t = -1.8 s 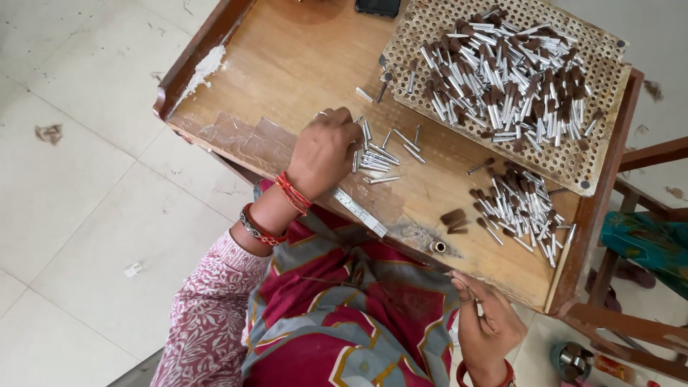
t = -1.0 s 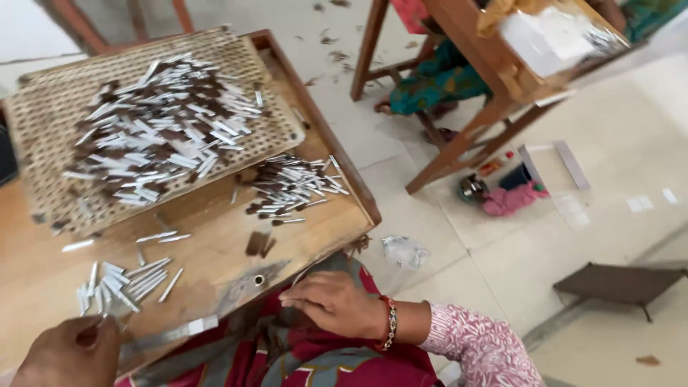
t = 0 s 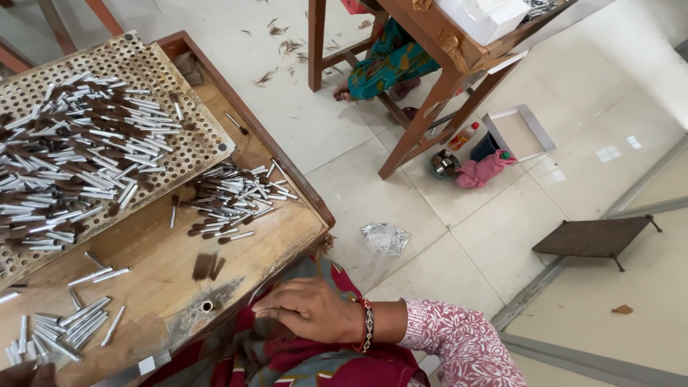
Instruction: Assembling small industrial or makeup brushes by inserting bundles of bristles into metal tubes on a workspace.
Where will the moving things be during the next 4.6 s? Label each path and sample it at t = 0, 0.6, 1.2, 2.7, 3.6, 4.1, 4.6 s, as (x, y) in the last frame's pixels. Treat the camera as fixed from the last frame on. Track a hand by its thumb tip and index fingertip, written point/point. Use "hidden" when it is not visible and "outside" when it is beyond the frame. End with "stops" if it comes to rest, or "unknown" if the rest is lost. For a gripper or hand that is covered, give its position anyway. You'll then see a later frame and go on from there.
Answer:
silver metal tube: hidden (211, 339) (202, 337) (247, 318) stops
small brown bristle bundle: hidden hidden hidden (252, 315) (238, 327) (252, 318) (253, 317)
left hand: (33, 347)/(25, 331) (258, 349)/(259, 336) (207, 340)/(192, 318) (234, 323)/(241, 316) (230, 322)/(232, 316) (235, 323)/(239, 315) (231, 325)/(233, 317)
right hand: (267, 316)/(261, 309) (235, 325)/(220, 321) (257, 297)/(248, 294) (256, 313)/(251, 309) (247, 328)/(228, 319) (245, 335)/(221, 305) (255, 327)/(234, 310)

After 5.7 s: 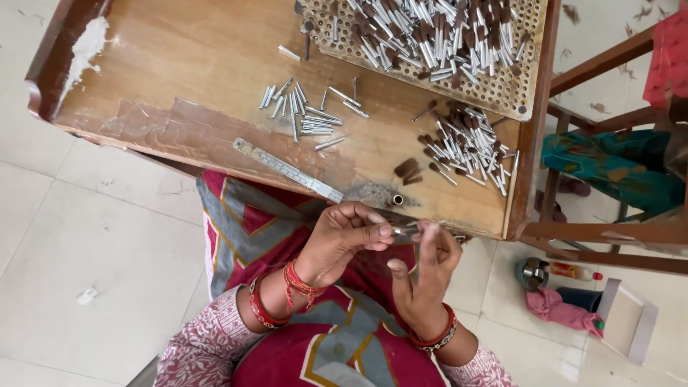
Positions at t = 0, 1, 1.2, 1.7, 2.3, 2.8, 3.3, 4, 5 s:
silver metal tube: (393, 229) (372, 206) (370, 205) (360, 202) (370, 200) (379, 210) (386, 208) (395, 232) (385, 227)
small brown bristle bundle: (407, 232) hidden hidden hidden hidden hidden hidden hidden (374, 228)
thin pale wooden stick: (509, 210) (509, 210) (509, 210) (542, 189) (400, 232) (397, 235) (522, 160) (511, 157) (511, 157)
left hand: (381, 229)/(381, 222) (365, 206)/(370, 201) (364, 205)/(370, 201) (355, 202)/(361, 198) (368, 202)/(369, 196) (376, 215)/(377, 206) (384, 219)/(385, 207) (391, 243)/(389, 233) (347, 243)/(357, 229)
right hand: (393, 259)/(433, 223) (513, 212)/(560, 197) (511, 208)/(551, 189) (512, 208)/(535, 209) (420, 258)/(408, 230) (409, 255)/(402, 228) (499, 203)/(513, 179) (401, 234)/(403, 226) (388, 235)/(388, 224)

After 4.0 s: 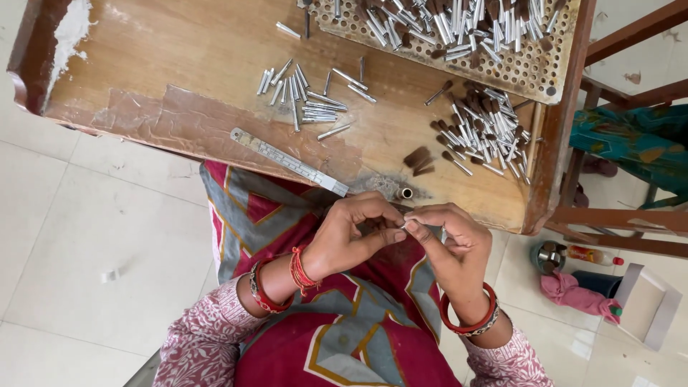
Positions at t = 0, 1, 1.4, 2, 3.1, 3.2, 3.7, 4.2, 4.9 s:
silver metal tube: (404, 225) (394, 218) (365, 205) (359, 203) (415, 191) (457, 192) hidden hidden hidden
small brown bristle bundle: hidden (382, 219) (352, 197) (346, 196) (406, 186) (449, 185) hidden hidden hidden
flat clump of brown bristles: (417, 158) (417, 158) (417, 158) (417, 158) (417, 158) (417, 158) (420, 182) (421, 187) (421, 193)
left hand: (400, 236)/(398, 226) (353, 236)/(364, 222) (310, 204)/(323, 177) (310, 207)/(324, 180) (396, 161)/(401, 151) (402, 166)/(405, 150) (411, 171)/(422, 161) (390, 159)/(395, 141) (427, 210)/(416, 163)
right hand: (411, 226)/(413, 219) (397, 226)/(397, 215) (369, 213)/(366, 198) (364, 213)/(358, 198) (416, 201)/(417, 183) (449, 195)/(450, 183) (425, 204)/(429, 175) (421, 197)/(427, 177) (424, 219)/(460, 179)

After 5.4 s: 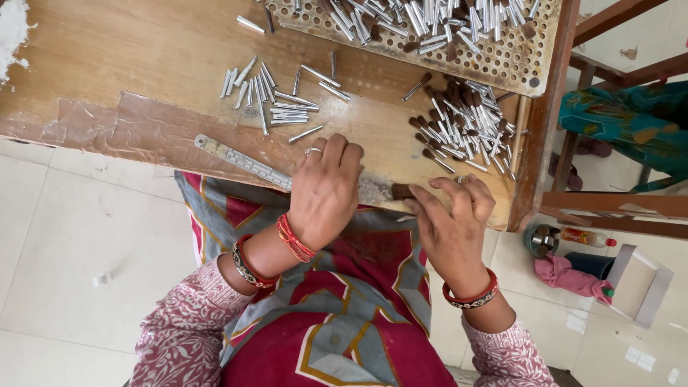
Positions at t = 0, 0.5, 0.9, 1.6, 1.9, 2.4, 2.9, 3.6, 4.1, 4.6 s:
small brass cylindrical mold: (460, 180) (460, 180) (460, 180) (460, 180) (460, 180) (460, 180) (460, 180) (471, 191) (408, 220) (394, 218)
small brown bristle bundle: hidden hidden hidden (400, 203) (404, 210) (406, 219) (422, 231) (480, 214) (418, 220) (413, 219)
flat clump of brown bristles: (402, 191) (405, 190) (413, 189) (399, 168) (407, 168) stops
left hand: (359, 172)/(357, 158) (404, 184)/(407, 167) (408, 188)/(408, 171) (406, 171)/(403, 159) (390, 198)/(384, 185) (398, 225)/(395, 219) (414, 233)/(417, 236) (466, 201)/(468, 181) (392, 227)/(405, 213) (390, 225)/(395, 207)
right hand: (417, 205)/(414, 189) (417, 208)/(413, 195) (419, 208)/(415, 199) (414, 216)/(407, 203) (408, 218)/(408, 209) (412, 231)/(414, 223) (432, 237)/(431, 227) (480, 219)/(487, 214) (422, 225)/(423, 214) (406, 235)/(421, 206)

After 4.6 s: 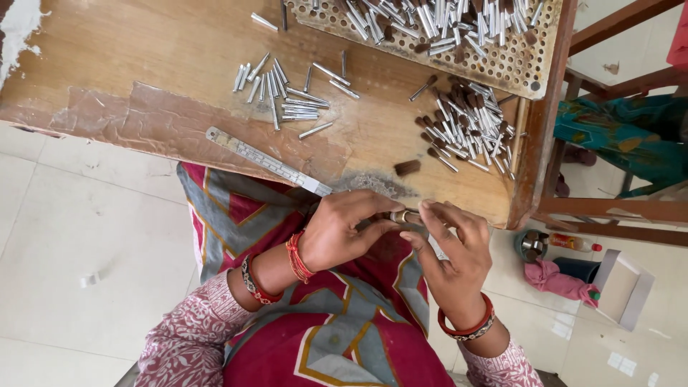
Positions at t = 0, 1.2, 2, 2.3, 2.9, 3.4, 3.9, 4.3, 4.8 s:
small brass cylindrical mold: (397, 216) (389, 196) (398, 201) (402, 205) (390, 199) (386, 197) (385, 196) stops
small brown bristle bundle: (414, 218) (390, 194) (390, 198) (397, 203) (389, 199) (387, 196) (387, 195) (401, 199) (393, 226)
left hand: (391, 224)/(396, 207) (325, 149)/(324, 135) (300, 146)/(318, 128) (310, 150)/(316, 131) (389, 212)/(380, 190) (378, 207)/(378, 193) (378, 208)/(378, 195) (386, 224)/(377, 200) (383, 229)/(393, 233)
right hand: (406, 234)/(423, 205) (385, 202)/(390, 186) (386, 208)/(393, 192) (389, 212)/(396, 195) (394, 212)/(394, 191) (391, 216)/(391, 189) (389, 203)/(389, 187) (412, 208)/(411, 199) (403, 232)/(405, 222)

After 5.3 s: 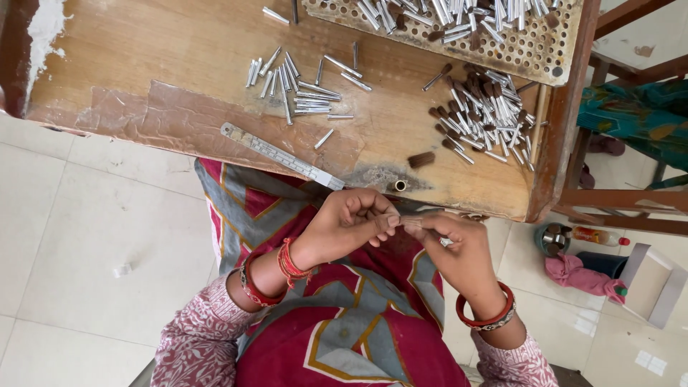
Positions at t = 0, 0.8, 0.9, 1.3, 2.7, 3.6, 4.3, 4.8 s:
small brown bristle bundle: (402, 221) (397, 220) (405, 219) (406, 218) (410, 238) (412, 228) stops
silver metal tube: (324, 139) (324, 139) (324, 139) (348, 140) (400, 232) (403, 223) (398, 216) (407, 224)
left hand: (391, 220)/(393, 221) (390, 215)/(389, 216) (356, 176)/(358, 169) (341, 151)/(336, 138) (390, 221)/(391, 218) (390, 216)/(390, 212) (388, 216)/(384, 206) (392, 220)/(393, 214)
right hand: (417, 233)/(412, 222) (414, 226)/(408, 216) (412, 225)/(412, 212) (416, 223)/(416, 212) (412, 239)/(415, 229) (411, 236)/(411, 215) (411, 241)/(422, 211) (416, 236)/(415, 218)

